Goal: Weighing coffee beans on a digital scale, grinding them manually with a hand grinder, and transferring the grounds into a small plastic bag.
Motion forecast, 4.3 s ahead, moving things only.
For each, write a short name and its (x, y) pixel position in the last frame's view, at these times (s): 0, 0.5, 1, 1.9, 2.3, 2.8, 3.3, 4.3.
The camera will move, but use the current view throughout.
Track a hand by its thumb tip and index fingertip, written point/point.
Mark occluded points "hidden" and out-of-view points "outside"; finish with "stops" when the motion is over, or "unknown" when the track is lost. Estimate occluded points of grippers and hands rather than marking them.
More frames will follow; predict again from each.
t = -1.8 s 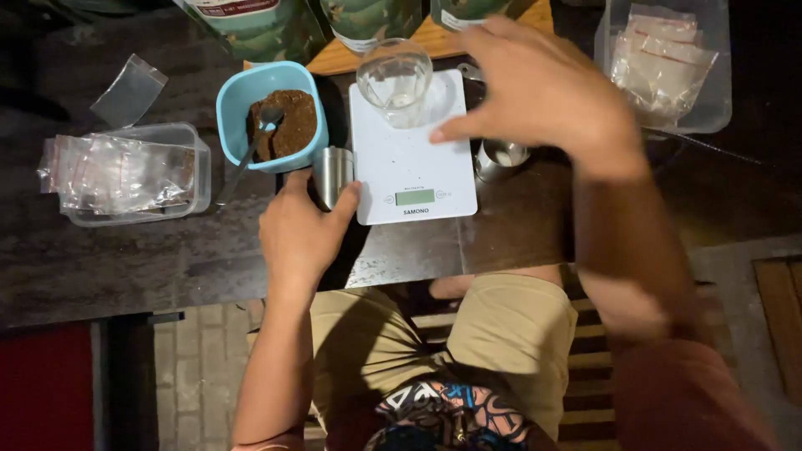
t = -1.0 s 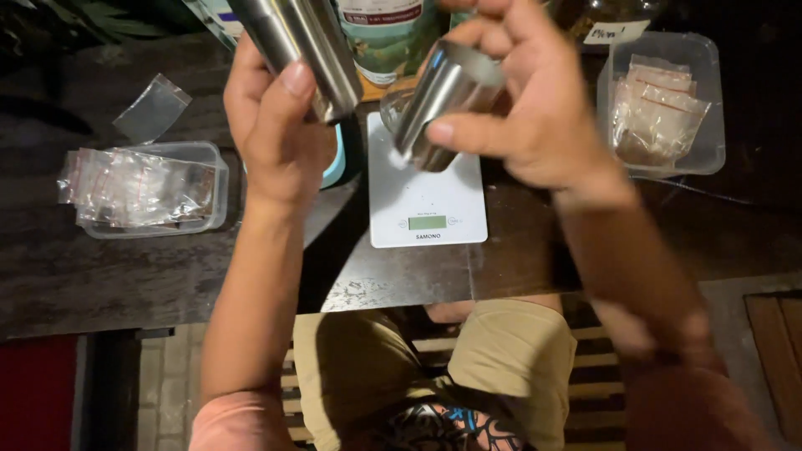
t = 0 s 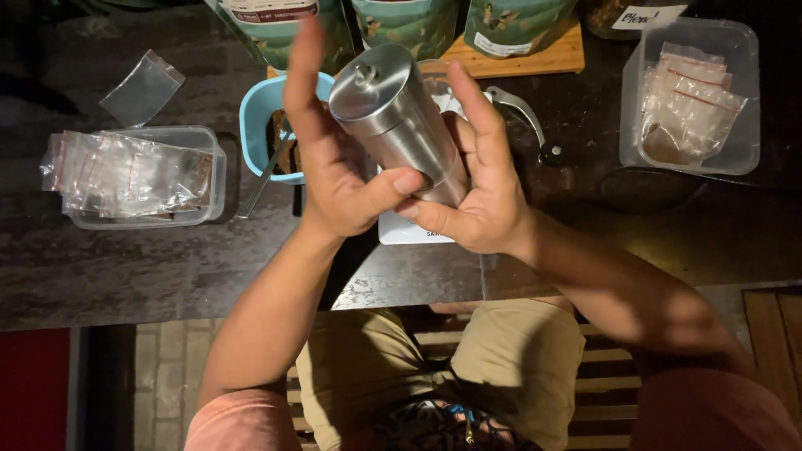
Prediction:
steel hand grinder body: (399, 123) (391, 118) (357, 101) (368, 100) (378, 105) (378, 99) (368, 102) (414, 133)
steel grinder catch cup: (439, 180) (438, 184) (421, 171) (424, 176) (424, 180) (420, 184) (414, 180) (418, 207)
round steel grinder lid: (371, 81) (362, 77) (317, 55) (330, 45) (342, 54) (350, 50) (335, 49) (408, 84)
left hand: (410, 179)/(306, 42) (398, 171)/(382, 71) (372, 155)/(330, 51) (367, 144)/(350, 67) (374, 156)/(357, 64) (395, 150)/(372, 86) (357, 158)/(367, 80) (391, 159)/(388, 68)
right hand: (404, 203)/(462, 68) (404, 203)/(450, 62) (401, 201)/(408, 93) (425, 201)/(404, 124) (421, 199)/(398, 105) (422, 199)/(402, 133) (397, 242)/(419, 119) (415, 268)/(466, 102)

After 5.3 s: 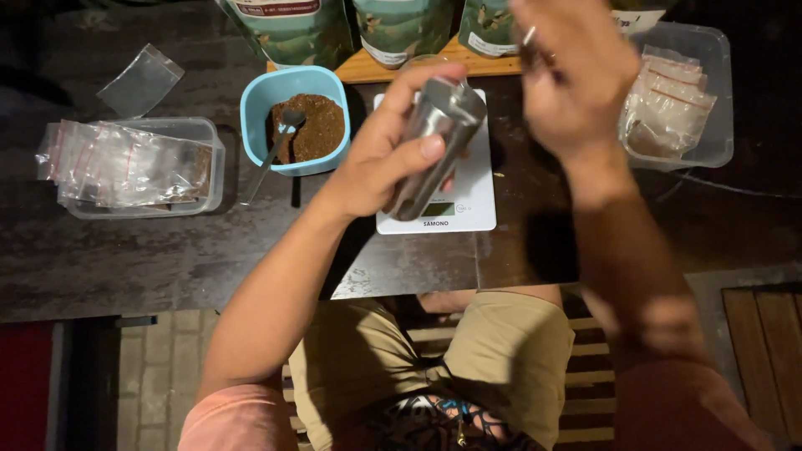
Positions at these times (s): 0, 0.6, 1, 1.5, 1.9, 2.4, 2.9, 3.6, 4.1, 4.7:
steel hand grinder body: (439, 132) (444, 164) (442, 188) (436, 152) (449, 169) (544, 99) (551, 76) (560, 69) stops
steel grinder catch cup: (411, 194) (409, 217) (398, 234) (440, 196) (472, 167) (511, 133) (526, 112) (533, 106) stops
metal crank handle with black knob: (530, 38) (527, 59) (531, 73) (487, 92) (523, 54) hidden hidden hidden (637, 44) (637, 44)
round steel grinder lid: (456, 100) (466, 129) (464, 158) (450, 138) (453, 138) hidden hidden (573, 46) stops
small clear zip bag: hidden hidden hidden hidden hidden hidden hidden hidden (139, 150) (200, 138)
left hand: (442, 146)/(458, 72) (438, 152)/(467, 144) (425, 160)/(497, 176) (448, 177)/(447, 118) (454, 199)/(445, 134) (489, 179)/(481, 93) (343, 169)/(353, 144) (176, 207)/(180, 205) (178, 166)/(131, 164) (165, 117)/(142, 121)
right hand: (532, 24)/(518, 8) (469, 98)/(457, 75) (486, 165)/(452, 112) (476, 110)/(471, 88) (443, 195)/(490, 133) (517, 105)/(579, 76) (515, 92)/(588, 46) (479, 177)/(471, 164) (236, 191)/(209, 190) (232, 139)/(232, 96)

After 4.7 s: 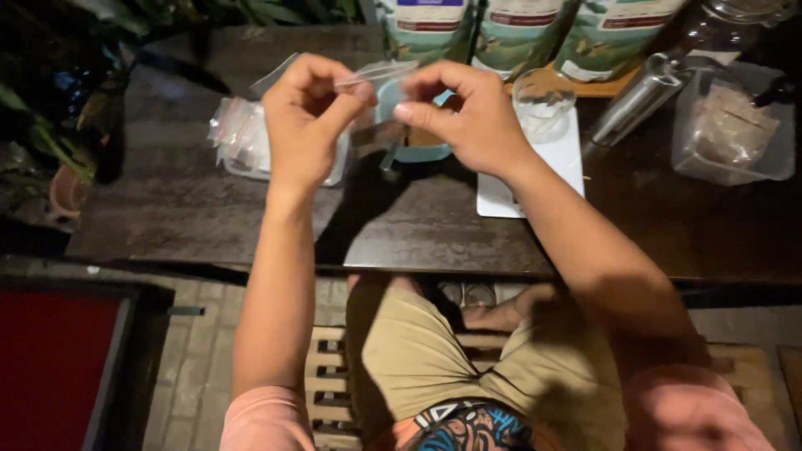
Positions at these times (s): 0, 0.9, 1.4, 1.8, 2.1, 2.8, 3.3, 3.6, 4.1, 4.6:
small clear zip bag: (380, 106) (544, 91) (544, 86) (537, 105) (549, 109) (534, 102) (520, 122) (543, 72) (524, 63) (531, 71)
left hand: (365, 85)/(349, 86) (535, 75)/(534, 81) (526, 92)/(515, 88) (540, 106)/(531, 99) (550, 135)/(547, 82) (547, 120)/(555, 80) (540, 110)/(558, 101) (532, 118)/(532, 65) (492, 79)/(495, 64) (500, 75)/(505, 65)
right hand: (401, 110)/(407, 78) (568, 83)/(578, 70) (553, 86)/(583, 51) (553, 102)/(552, 103) (560, 109)/(563, 121) (548, 112)/(542, 113) (539, 116)/(529, 106) (571, 74)/(573, 41) (590, 88)/(594, 31) (550, 81)/(578, 18)

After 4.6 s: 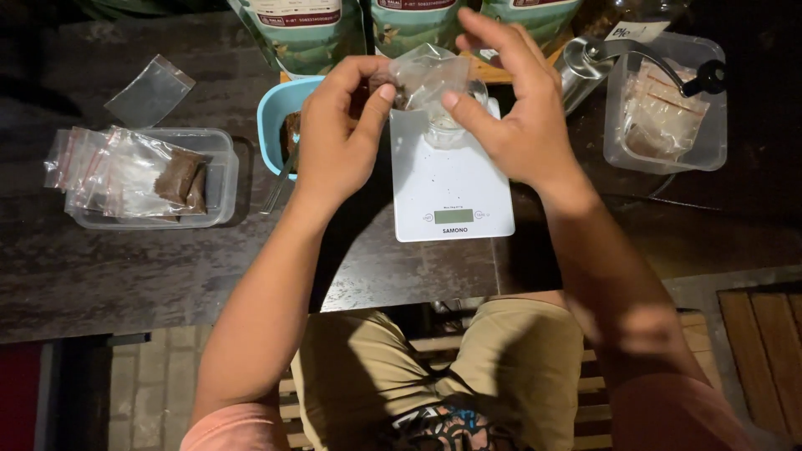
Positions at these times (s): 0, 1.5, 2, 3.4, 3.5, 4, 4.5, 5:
small clear zip bag: (424, 79) (439, 75) (446, 83) (442, 79) stops
left hand: (386, 88)/(392, 73) (406, 94)/(389, 38) (414, 101)/(404, 43) (413, 99)/(411, 75) (414, 103)/(414, 81) (419, 100)/(415, 90) (417, 100)/(411, 80) (422, 101)/(415, 84)
right hand: (446, 93)/(465, 14) (464, 76)/(474, 52) (464, 78)/(471, 49) (465, 66)/(488, 16) (465, 71)/(485, 22) (466, 71)/(466, 63) (469, 70)/(475, 50) (467, 75)/(473, 45)

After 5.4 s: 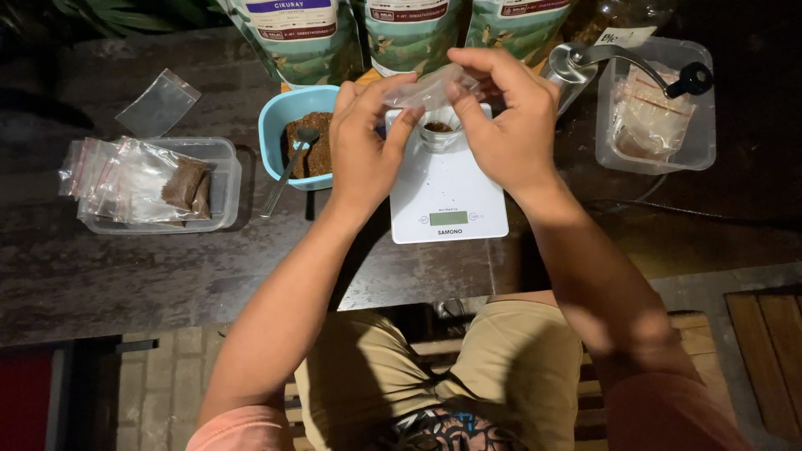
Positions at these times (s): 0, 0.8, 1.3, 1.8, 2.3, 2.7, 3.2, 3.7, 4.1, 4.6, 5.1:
small clear zip bag: (429, 89) (427, 82) (421, 92) (427, 98) (443, 95) (427, 106) (420, 118) (418, 77) (423, 59) (402, 92) (404, 105)
left hand: (417, 107)/(414, 79) (418, 109)/(413, 102) (399, 101)/(404, 106) (399, 95)/(403, 74) (410, 112)/(416, 102) (415, 110)/(391, 61) (387, 93)/(390, 96) (406, 103)/(401, 98) (370, 86)/(373, 67) (389, 95)/(384, 92) (293, 94)/(325, 82)
right hand: (452, 81)/(451, 55) (454, 78)/(459, 56) (444, 87)/(450, 74) (445, 78)/(447, 76) (490, 55)/(475, 50) (441, 99)/(481, 34) (447, 91)/(459, 80) (440, 99)/(453, 71) (446, 89)/(456, 75) (432, 117)/(440, 102) (425, 138)/(435, 123)

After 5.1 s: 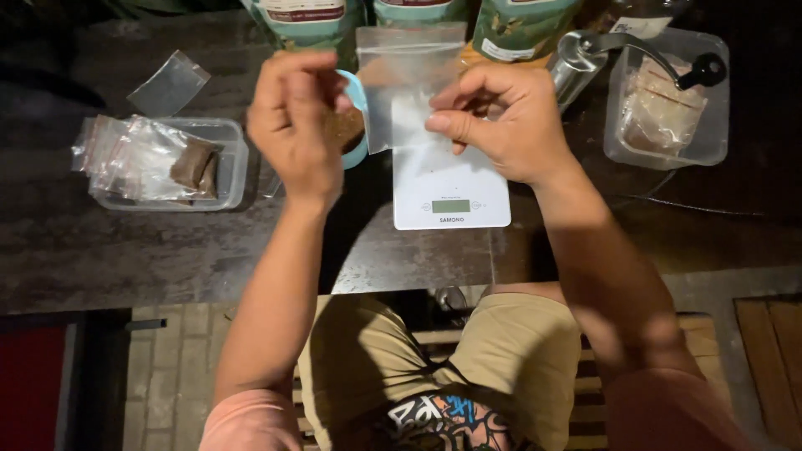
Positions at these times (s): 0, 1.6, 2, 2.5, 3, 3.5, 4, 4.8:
steel hand grinder body: (573, 70) (573, 70) (571, 78) (466, 147) (322, 235) (374, 241) (337, 112) (388, 151)
steel grinder catch cup: hidden (543, 121) (539, 126) (436, 191) hidden hidden hidden hidden
metal crank handle with black knob: (652, 49) (652, 49) (672, 69) (532, 91) (362, 155) (455, 123) (536, 113) (540, 135)
round steel grinder lid: (581, 50) (581, 50) (546, 80) (485, 131) (308, 222) (394, 240) (329, 81) (578, 80)
small clear zip bag: (407, 88) (364, 227) (364, 227) (364, 227) (364, 227) (364, 227) (364, 227) hidden
left hand: (297, 72)/(330, 62) (361, 298)/(338, 285) (357, 285)/(341, 283) (379, 370)/(387, 355) (351, 252)/(311, 203) (376, 258)/(382, 206) (376, 130)/(325, 62) (417, 172)/(393, 116)
right hand: (428, 124)/(439, 109) (574, 19)/outside (548, 72)/(609, 31) (422, 170)/(472, 97) (366, 276)/(341, 207) (472, 127)/(449, 112) (567, 143)/(568, 119) (530, 96)/(603, 52)

